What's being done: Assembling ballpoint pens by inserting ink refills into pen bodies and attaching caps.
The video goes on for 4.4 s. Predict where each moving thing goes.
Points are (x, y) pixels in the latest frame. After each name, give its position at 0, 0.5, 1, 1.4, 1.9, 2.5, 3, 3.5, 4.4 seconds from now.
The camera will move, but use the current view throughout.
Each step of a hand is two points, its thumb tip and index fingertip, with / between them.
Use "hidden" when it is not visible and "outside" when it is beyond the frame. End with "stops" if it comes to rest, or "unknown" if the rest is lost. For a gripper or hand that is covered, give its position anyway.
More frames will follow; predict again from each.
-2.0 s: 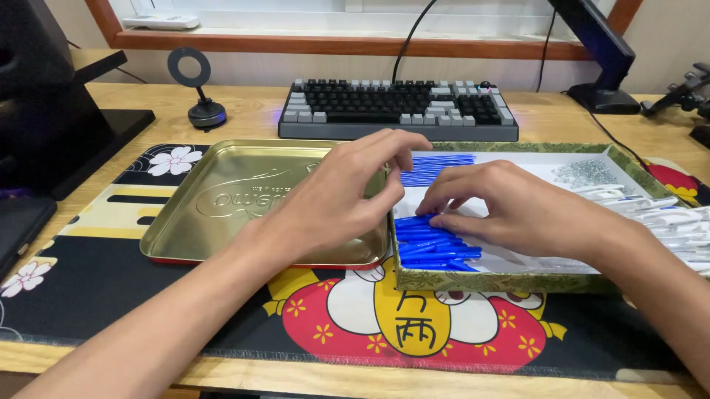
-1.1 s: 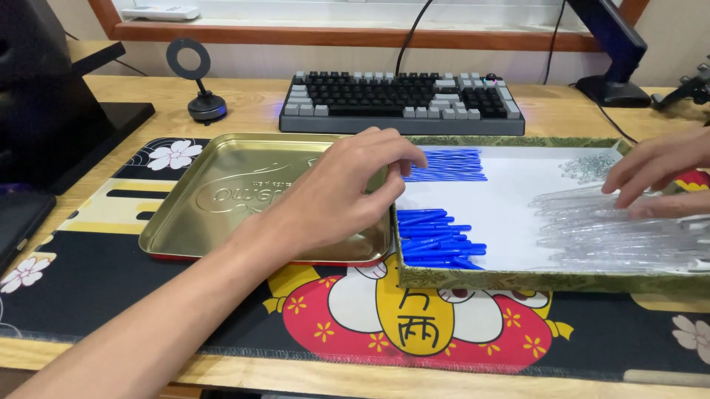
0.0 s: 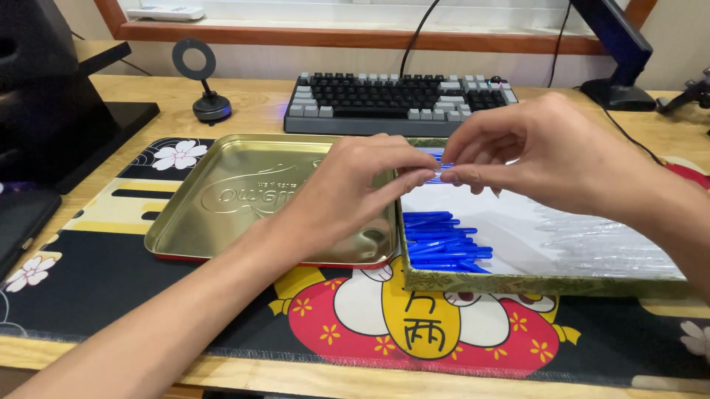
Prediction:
clear pen barrel with white clip: (466, 177) (474, 150) (473, 157) (473, 154) (477, 140) (469, 131) stops
small metal spring: hidden hidden hidden hidden (547, 125) (539, 108) (541, 114) (542, 106) hidden
left hand: (431, 183)/(444, 170) (415, 159)/(422, 156) (417, 161)/(422, 163) (418, 163)/(423, 159) (418, 153)/(423, 154) (408, 151)/(417, 148) (410, 152)/(420, 147) (410, 150)/(416, 147) (413, 150)/(418, 155)
right hand: (446, 187)/(450, 176) (607, 147)/(620, 155) (594, 168)/(619, 175) (597, 159)/(620, 168) (568, 124)/(548, 112) (555, 110)/(542, 108) (550, 115)/(540, 112) (555, 109)/(541, 101) (541, 123)/(526, 110)

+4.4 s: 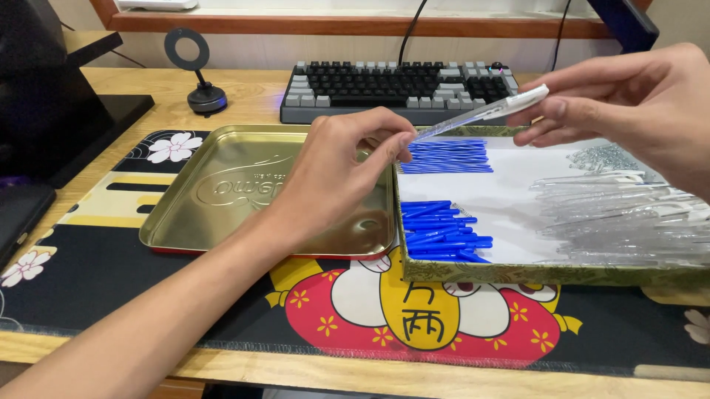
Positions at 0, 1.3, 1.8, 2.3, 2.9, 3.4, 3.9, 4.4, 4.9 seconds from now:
clear pen barrel with white clip: (475, 114) (476, 110) (474, 109) (467, 107) (468, 114) (465, 111) (450, 96) (441, 93) (446, 103)
thin blue ink refill: hidden hidden hidden hidden (478, 189) (526, 137) (583, 44) (580, 41) (578, 46)
left hand: (412, 138)/(418, 143) (412, 138)/(418, 137) (410, 139)/(420, 137) (403, 132)/(407, 135) (407, 135)/(413, 136) (402, 132)/(413, 131) (391, 121)/(401, 124) (387, 121)/(396, 120) (392, 127)/(399, 127)
right hand: (545, 107)/(530, 95) (599, 142)/(608, 144) (567, 137)/(573, 137) (472, 175)/(475, 179) (502, 205)/(510, 196) (534, 138)/(538, 140) (636, 21)/(614, 27) (635, 19)/(610, 25) (623, 21)/(604, 28)

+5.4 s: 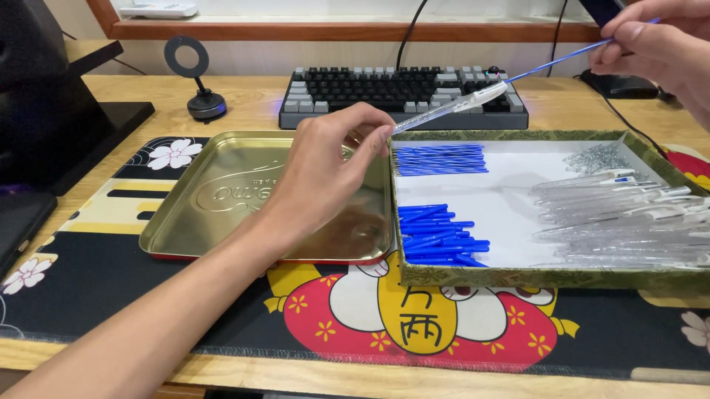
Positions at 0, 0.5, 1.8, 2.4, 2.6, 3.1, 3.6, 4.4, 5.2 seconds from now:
clear pen barrel with white clip: (446, 109) (445, 106) (463, 120) (462, 125) (460, 120) (455, 97) (457, 95) (451, 91) (444, 94)
thin blue ink refill: (581, 51) (584, 49) (459, 122) (458, 126) (455, 122) (446, 103) (447, 100) (442, 96) (435, 99)
blue pen cap tube: hidden hidden hidden (430, 215) (427, 192) (551, 69) (573, 46) (544, 58) (578, 46)
left hand: (392, 134)/(399, 133) (391, 130)/(398, 133) (403, 142)/(410, 146) (400, 143)/(409, 147) (398, 141)/(405, 147) (397, 127)/(407, 130) (395, 128)/(405, 129) (394, 128)/(404, 131) (385, 119)/(400, 126)
right hand: (624, 25)/(601, 35) (637, 22)/(613, 33) (430, 221)/(414, 212) (438, 219)/(429, 214) (433, 197)/(426, 195) (552, 58)/(559, 58) (579, 35)/(580, 41) (553, 55)/(540, 67) (566, 46)/(549, 42)

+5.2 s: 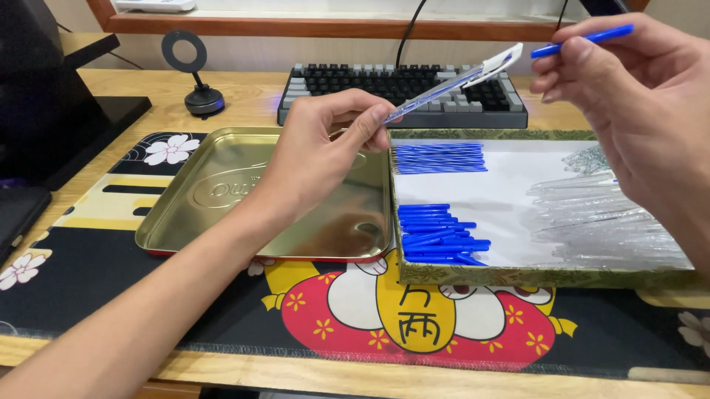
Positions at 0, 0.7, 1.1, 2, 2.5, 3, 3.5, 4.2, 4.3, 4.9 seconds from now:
clear pen barrel with white clip: (447, 88) (447, 87) (433, 83) (431, 111) (423, 121) (424, 121) (426, 121) (445, 120) (449, 122) (459, 139)
thin blue ink refill: (438, 93) (437, 93) (427, 88) (422, 114) (415, 122) (415, 122) (417, 122) (434, 123) (438, 124) (447, 141)
blue pen cap tube: (582, 41) (571, 46) (548, 72) (547, 76) (530, 102) (534, 99) (525, 106) (541, 105) (537, 111) (533, 127)
left hand: (387, 112)/(402, 120) (383, 105)/(398, 115) (379, 97)/(377, 143) (372, 107)/(381, 140) (367, 109)/(376, 144) (365, 109)/(367, 150) (365, 109)/(370, 152) (383, 109)/(368, 159) (384, 110)/(371, 156) (403, 135)/(404, 164)
right hand: (570, 41)/(553, 37) (558, 50)/(543, 45) (542, 85)/(517, 73) (534, 91)/(518, 78) (511, 116)/(498, 103) (518, 110)/(504, 101) (506, 123)/(489, 109) (574, 92)/(493, 99) (558, 104)/(496, 105) (506, 132)/(492, 130)

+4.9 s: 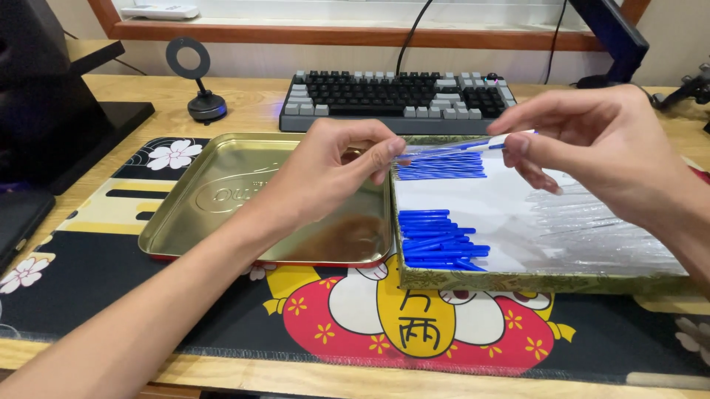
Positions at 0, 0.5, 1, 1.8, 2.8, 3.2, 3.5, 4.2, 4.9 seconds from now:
clear pen barrel with white clip: (457, 147) (468, 156) (367, 147) (346, 154) (385, 182) (387, 180) (385, 181) (382, 191) (382, 191)
thin blue ink refill: (446, 150) (454, 160) (370, 147) (346, 155) hidden hidden hidden hidden hidden
blue pen cap tube: (529, 136) (543, 143) (390, 145) (374, 149) (383, 157) stops
clear pen barrel with white and blue clip: hidden hidden hidden hidden hidden hidden hidden (567, 136) (455, 163)
left hand: (403, 144)/(404, 172) (416, 155)/(413, 186) (362, 128)/(379, 106) (320, 143)/(334, 123) (367, 181)/(356, 195) (368, 181)/(357, 197) (368, 182)/(359, 198) (368, 181)/(364, 194) (412, 169)/(431, 157)
right hand: (503, 142)/(490, 139) (482, 158)/(476, 162) (515, 117)/(488, 119) (499, 152)/(476, 171) (582, 217)/(561, 207) (579, 219)/(556, 208) (577, 215)/(552, 204) (563, 136)/(546, 133) (436, 171)/(446, 165)

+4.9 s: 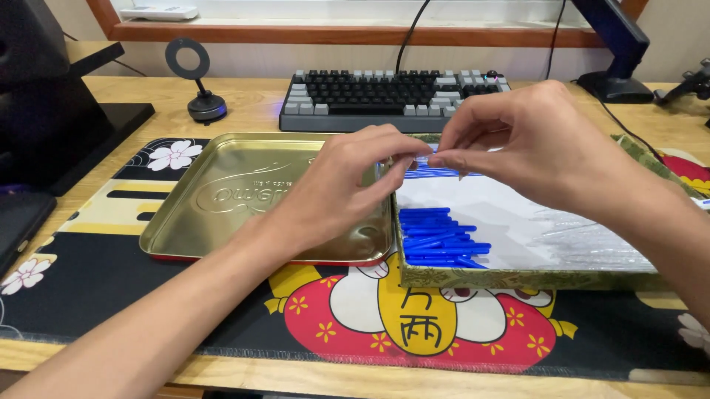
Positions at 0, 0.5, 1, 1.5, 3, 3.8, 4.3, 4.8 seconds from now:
clear pen barrel with white and blue clip: (455, 158) (469, 141) (472, 139) (469, 142) (460, 108) (457, 112) (469, 125) (463, 123)
small metal spring: hidden hidden hidden hidden (540, 85) (525, 104) hidden hidden
left hand: (412, 166)/(431, 153) (408, 150)/(416, 142) (406, 149)/(415, 137) (405, 150)/(414, 142) (392, 126)/(404, 121) (387, 124)/(398, 114) (415, 167)/(430, 147) (403, 155)/(416, 137)
right hand: (435, 167)/(445, 161) (483, 78)/(472, 124) (585, 169)/(584, 168) (573, 168)/(578, 170) (559, 79)/(541, 80) (535, 111)/(525, 104) (518, 119)/(502, 92) (475, 181)/(462, 169)

